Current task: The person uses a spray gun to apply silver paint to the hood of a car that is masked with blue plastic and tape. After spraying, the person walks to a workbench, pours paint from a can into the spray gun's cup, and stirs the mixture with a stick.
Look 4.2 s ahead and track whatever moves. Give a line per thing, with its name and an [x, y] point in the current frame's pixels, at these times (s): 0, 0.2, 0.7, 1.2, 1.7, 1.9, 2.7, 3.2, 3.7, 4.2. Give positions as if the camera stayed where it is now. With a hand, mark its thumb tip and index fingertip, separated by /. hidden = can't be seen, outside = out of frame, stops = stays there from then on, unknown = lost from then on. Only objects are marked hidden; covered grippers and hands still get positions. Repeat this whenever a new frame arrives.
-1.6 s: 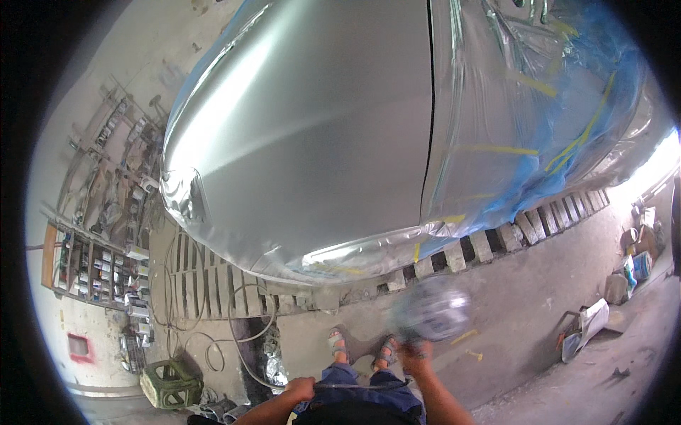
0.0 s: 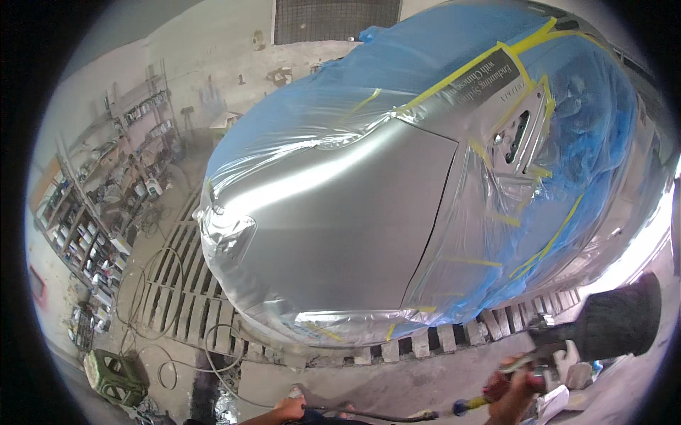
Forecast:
spray gun with metal cup: [575, 338] [598, 331] [422, 375] [420, 375] [447, 375] [446, 378] [413, 400] [350, 385] [210, 313] [130, 245]
round spray cup lid: [647, 313] hidden [507, 361] [463, 366] [479, 361] [478, 362] [455, 373] [405, 347] [234, 264] [131, 197]
long air hose: [309, 408] [311, 405] [296, 398] [262, 412] outside outside outside outside outside [109, 363]
left hand: [307, 411]/[305, 408] [312, 408]/[311, 403] [293, 403]/[291, 398] [302, 415]/[300, 411] outside outside outside outside outside/[178, 422] [105, 364]/[102, 358]
right hand: [516, 364]/[508, 363] [562, 349]/[555, 345] [365, 379]/[366, 377] [342, 377]/[339, 374] [402, 390]/[396, 388] [417, 385]/[412, 384] [404, 423]/[400, 419] [330, 415]/[323, 412] [199, 355]/[196, 347] [125, 282]/[127, 270]

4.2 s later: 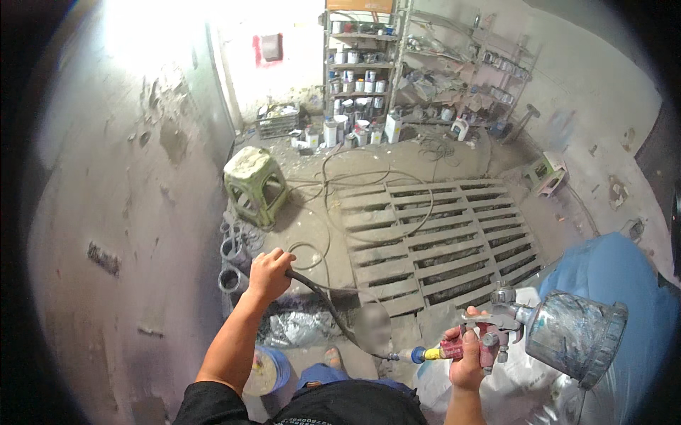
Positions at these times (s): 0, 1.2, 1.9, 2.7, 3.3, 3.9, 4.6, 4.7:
spray gun with metal cup: [532, 327] [486, 129] [458, 120] [480, 126] [495, 132] [471, 145] [455, 123] [457, 123]
round spray cup lid: [606, 345] [519, 124] [484, 118] [498, 123] [505, 132] [473, 145] [460, 110] [462, 110]
long air hose: [293, 275] [371, 205] [355, 195] [397, 159] [434, 168] [440, 190] [412, 259] [412, 259]
left hand: [285, 267]/[291, 260] [457, 152]/[451, 132] [439, 125]/[438, 117] [458, 133]/[462, 127] [484, 136]/[499, 134] [460, 144]/[480, 148] [439, 126]/[450, 144] [442, 127]/[450, 144]
right hand: [473, 334]/[482, 311] [464, 133]/[467, 133] [484, 93]/[483, 97] [494, 118]/[502, 125] [502, 128]/[512, 137] [477, 142]/[479, 155] [452, 106]/[462, 103] [454, 104]/[464, 102]

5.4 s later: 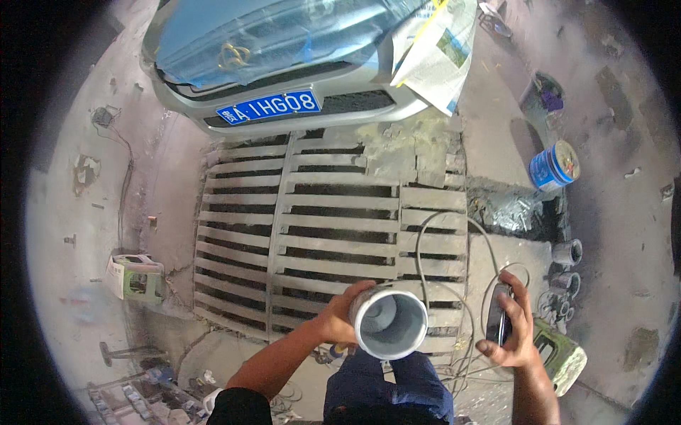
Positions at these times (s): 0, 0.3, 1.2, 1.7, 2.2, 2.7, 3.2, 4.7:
spray gun with metal cup: [383, 324] [370, 300] [424, 293] [480, 420] outside outside stops
round spray cup lid: [498, 317] [455, 335] outside outside outside outside stops
long air hose: [442, 215] [442, 215] [442, 215] [442, 215] [463, 351] [423, 337] [442, 339] [443, 341]
left hand: [370, 346]/[372, 285] [364, 314]/[357, 265] [414, 311]/[432, 297] outside/[488, 417] outside outside stops
right hand: [474, 349]/[497, 297] [444, 345]/[456, 319] outside outside outside outside stops

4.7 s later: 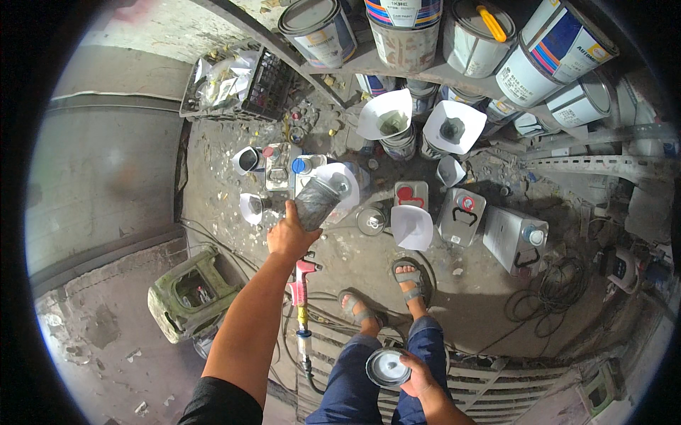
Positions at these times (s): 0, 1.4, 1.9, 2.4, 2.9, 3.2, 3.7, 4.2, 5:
spray gun with metal cup: [313, 215] [301, 231] [255, 338] [236, 415] outside outside outside outside outside
round spray cup lid: [389, 368] [398, 367] [348, 396] outside outside outside [184, 389] [186, 400] [204, 414]
long air hose: [311, 380] [333, 386] [258, 327] outside outside outside outside outside outside
left hand: [318, 233]/[287, 202] [312, 249]/[291, 220] [266, 370]/[242, 318] outside/[210, 419] outside outside outside outside outside
right hand: [402, 358]/[388, 353] [410, 354]/[396, 353] [346, 381]/[335, 374] outside/[279, 424] outside outside [178, 386]/[185, 388] [182, 398]/[188, 399] [199, 413]/[204, 414]

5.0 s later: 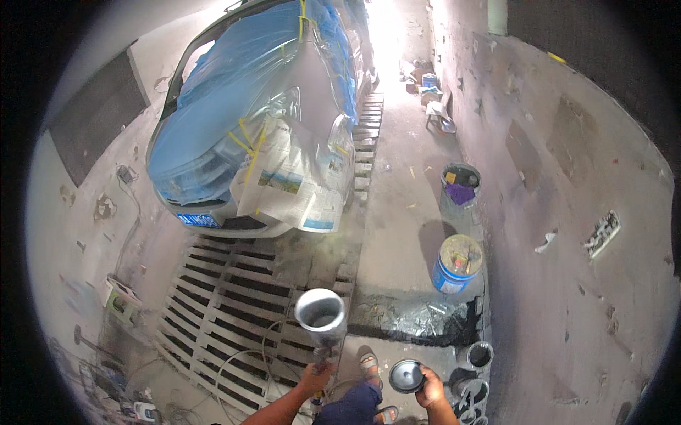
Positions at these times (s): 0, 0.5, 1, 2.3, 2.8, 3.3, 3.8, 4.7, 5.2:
spray gun with metal cup: [322, 327] [360, 304] [386, 296] [408, 310] [391, 314] [392, 327] [388, 317] [407, 320] [404, 320]
round spray cup lid: [408, 375] [405, 364] [398, 367] [413, 337] [405, 329] [401, 330] [398, 330] [408, 332] [406, 334]
long air hose: [266, 351] [279, 315] [323, 312] [355, 298] [347, 297] [325, 306] [337, 304] [337, 308] [334, 309]
small paintbrush: hidden [467, 262] [467, 262] [467, 262] [472, 268] [485, 255] [482, 267] [455, 269] [468, 272]
left hand: [334, 369]/[332, 371] [354, 341]/[349, 329] [379, 324]/[378, 317] [404, 326]/[402, 328] [391, 327]/[391, 327] [385, 337]/[385, 330] [386, 329]/[384, 324] [399, 330]/[397, 330] [397, 333]/[395, 332]
right hand: [424, 368]/[415, 366] [415, 361]/[411, 363] [409, 362]/[405, 364] [424, 333]/[420, 333] [469, 272]/[474, 269] [484, 262]/[487, 258] [487, 266]/[487, 265] [459, 266]/[459, 264] [460, 264]/[463, 272]

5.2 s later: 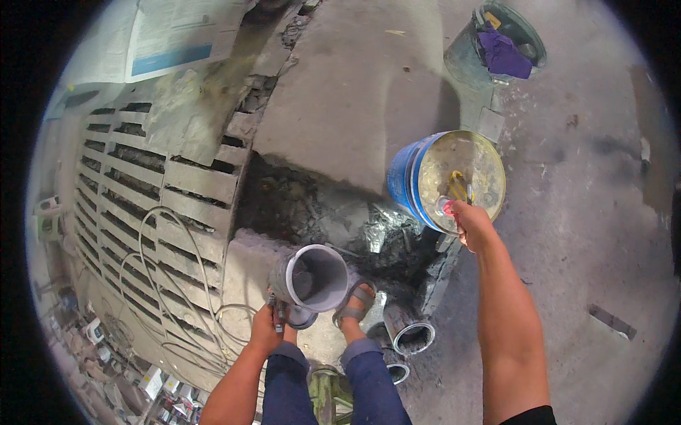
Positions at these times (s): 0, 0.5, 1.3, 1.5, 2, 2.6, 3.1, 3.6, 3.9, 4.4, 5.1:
spray gun with metal cup: [304, 282] [302, 279] [308, 283] [310, 281] [314, 278] [322, 261] [301, 237] [299, 247] [299, 248] [318, 243] [328, 256]
round spray cup lid: [301, 317] [298, 314] [301, 313] [302, 311] [304, 310] [304, 291] [281, 273] [280, 283] [280, 281] [292, 271] hidden
long air hose: [170, 260] [171, 259] [176, 262] [175, 261] [177, 263] [180, 260] [175, 252] [171, 248] [170, 247] [166, 246] [159, 250]
blue metal solvent drum: [447, 181] [447, 181] [447, 181] [447, 182] [452, 184] [467, 189] [403, 198] [389, 208] [388, 209] [400, 200] [462, 166]
small paintbrush: [460, 218] [464, 204] [511, 181] [471, 179] [499, 171] [499, 178] [394, 193] [331, 235] [329, 239] [396, 216] [491, 163]
small red cap: [450, 208] [457, 208] [486, 206] [488, 204] [494, 200] [488, 205] [382, 224] [381, 231] [381, 235] [380, 241] hidden
left hand: [284, 311]/[282, 306] [282, 310]/[281, 304] [282, 311]/[285, 301] [284, 308]/[285, 299] [285, 304]/[287, 297] [290, 291]/[290, 285] [271, 268]/[269, 265] [269, 275]/[268, 273] [267, 275]/[268, 272] [282, 268]/[280, 265] [294, 279]/[292, 269]
right hand: [454, 202]/[453, 218] [463, 210]/[468, 202] [490, 187]/[485, 188] [466, 199]/[467, 188] [485, 181]/[489, 193] [484, 186]/[484, 197] [377, 211]/[380, 219] [323, 243]/[334, 238] [321, 246]/[332, 239] [375, 232]/[375, 234] [486, 175]/[490, 177]

